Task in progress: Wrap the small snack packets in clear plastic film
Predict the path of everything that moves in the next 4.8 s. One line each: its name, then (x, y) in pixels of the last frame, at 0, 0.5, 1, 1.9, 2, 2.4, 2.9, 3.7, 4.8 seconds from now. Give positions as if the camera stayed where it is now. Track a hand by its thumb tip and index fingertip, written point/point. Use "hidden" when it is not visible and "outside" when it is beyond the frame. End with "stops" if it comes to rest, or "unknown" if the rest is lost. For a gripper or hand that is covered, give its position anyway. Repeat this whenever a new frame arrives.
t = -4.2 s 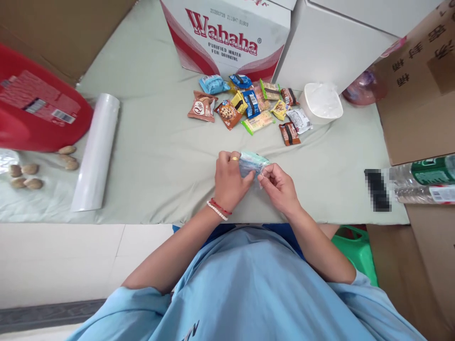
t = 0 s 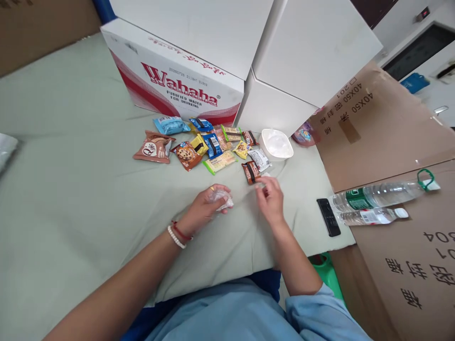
clear plastic film sheet: (223, 198) (216, 197) (223, 195) (233, 207) (240, 198) (244, 198) (233, 203) (241, 193) (212, 238)
left hand: (233, 196)/(230, 192) (210, 182)/(220, 183) (224, 194)/(216, 192) (218, 191)/(214, 194) (222, 195)/(219, 192) (226, 203)/(224, 198) (229, 210)/(222, 206) (210, 195)/(196, 195) (134, 269)/(129, 260)
right hand: (253, 189)/(251, 183) (282, 152)/(280, 155) (228, 205)/(229, 198) (244, 205)/(245, 201) (249, 199)/(248, 200) (258, 197)/(260, 197) (233, 201)/(239, 191) (272, 215)/(273, 215) (251, 210)/(254, 213)

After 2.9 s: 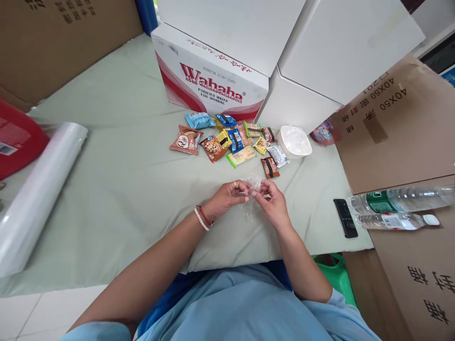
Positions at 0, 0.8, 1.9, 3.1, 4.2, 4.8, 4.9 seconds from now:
clear plastic film sheet: (253, 194) (263, 185) (238, 223) (230, 219) (229, 216) stops
green-edged cracker packet: (242, 156) (242, 156) (242, 156) (242, 156) (247, 159) (286, 180) (264, 180)
left hand: (252, 199)/(245, 196) (237, 183)/(223, 183) (179, 238)/(177, 230) (204, 217)/(198, 196) (212, 211)/(210, 189) stops
right hand: (255, 191)/(259, 184) (291, 208)/(291, 208) (271, 202)/(272, 205) (257, 226)/(262, 202) (242, 165)/(245, 160) (291, 173)/(276, 171) (269, 184)/(260, 176)

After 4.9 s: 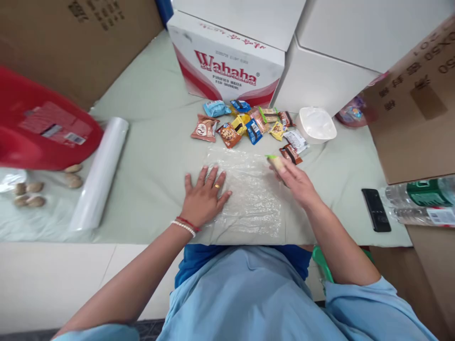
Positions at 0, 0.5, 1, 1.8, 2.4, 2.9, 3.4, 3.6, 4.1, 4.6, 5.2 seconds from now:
clear plastic film sheet: (247, 193) (247, 193) (247, 193) (247, 193) (247, 193) (247, 193) (247, 193) (247, 193) (247, 193) (243, 184) (243, 178)
green-edged cracker packet: (277, 164) (241, 182) (258, 186) (240, 190) (243, 193) stops
green-edged cracker packet: (270, 115) (270, 115) (270, 115) (270, 115) (266, 117) (239, 187) (240, 190) (240, 191) (245, 191) stops
left hand: (228, 191)/(225, 173) (222, 188)/(225, 173) (220, 199)/(219, 178) (217, 196)/(217, 174) (217, 196)/(218, 174) (218, 196)/(218, 175) (218, 196)/(217, 175) (215, 194)/(210, 171) (205, 242)/(210, 219) (197, 209)/(198, 212) (199, 189)/(206, 181)
right hand: (282, 166)/(273, 159) (236, 181)/(238, 175) (259, 195)/(254, 184) (247, 201)/(241, 192) (263, 123)/(263, 109) (239, 198)/(236, 178) (242, 199)/(234, 183) (244, 202)/(239, 180) (276, 234)/(269, 232) (283, 198)/(279, 198) (264, 163)/(260, 156)

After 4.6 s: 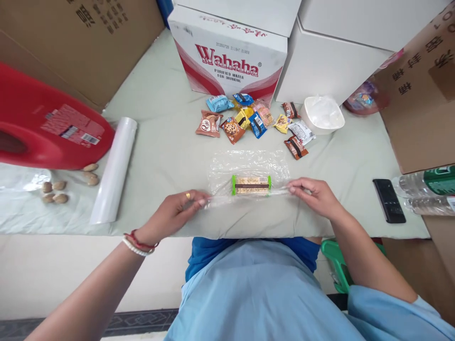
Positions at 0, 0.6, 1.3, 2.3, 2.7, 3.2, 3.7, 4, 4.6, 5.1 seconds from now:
clear plastic film sheet: (249, 176) (249, 170) (240, 179) (259, 180) (259, 182) (256, 180) (245, 182) (249, 183) (255, 173) (252, 179)
green-edged cracker packet: (252, 189) (252, 189) hidden hidden (251, 182) (251, 181) (243, 181) (247, 182) (253, 170) (250, 179)
green-edged cracker packet: (252, 185) (252, 185) (245, 182) (253, 182) (253, 179) (253, 178) (244, 179) (248, 180) (253, 171) (250, 179)
left hand: (206, 201)/(206, 204) (206, 181)/(213, 173) (247, 184)/(247, 188) (242, 183)/(241, 185) (251, 199)/(257, 181) (255, 191)/(257, 191) (242, 177)/(235, 172) (249, 183)/(246, 175) (253, 180)/(251, 178) (262, 213)/(268, 203)
right hand: (291, 189)/(286, 189) (270, 155)/(265, 149) (255, 181)/(256, 186) (255, 198)/(244, 198) (276, 176)/(278, 161) (274, 174)/(273, 177) (257, 179)/(253, 180) (259, 181)/(256, 184) (263, 178)/(258, 183) (260, 180)/(258, 181)

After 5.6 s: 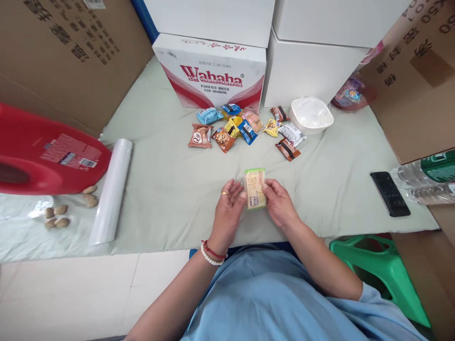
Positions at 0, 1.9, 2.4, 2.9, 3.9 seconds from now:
clear plastic film sheet: hidden (308, 114) (308, 114) (309, 113) (264, 200)
right hand: (262, 185)/(260, 183) (350, 79)/(349, 83) (335, 102)/(338, 109) (320, 116)/(324, 118) (283, 190)/(288, 193)

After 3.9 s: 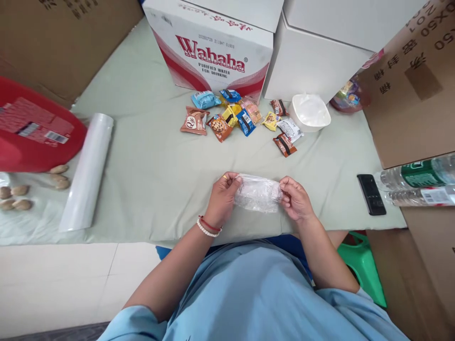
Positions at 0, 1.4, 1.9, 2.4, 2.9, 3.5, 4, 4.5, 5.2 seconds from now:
clear plastic film sheet: (258, 193) (252, 186) (256, 193) (257, 194) (256, 191) (261, 193) (259, 198) (265, 192) (259, 194)
left hand: (244, 177)/(239, 180) (270, 199)/(266, 188) (240, 176)/(237, 180) (225, 173)/(222, 177) (236, 204)/(242, 200) (227, 202)/(233, 191) (221, 222)/(223, 211) (246, 198)/(253, 199) (246, 179)/(245, 164)
right hand: (279, 184)/(283, 187) (273, 187)/(272, 186) (284, 189)/(284, 187) (301, 178)/(302, 179) (263, 207)/(272, 185) (285, 174)/(287, 177) (267, 156)/(262, 159) (225, 218)/(217, 201) (267, 218)/(260, 203)

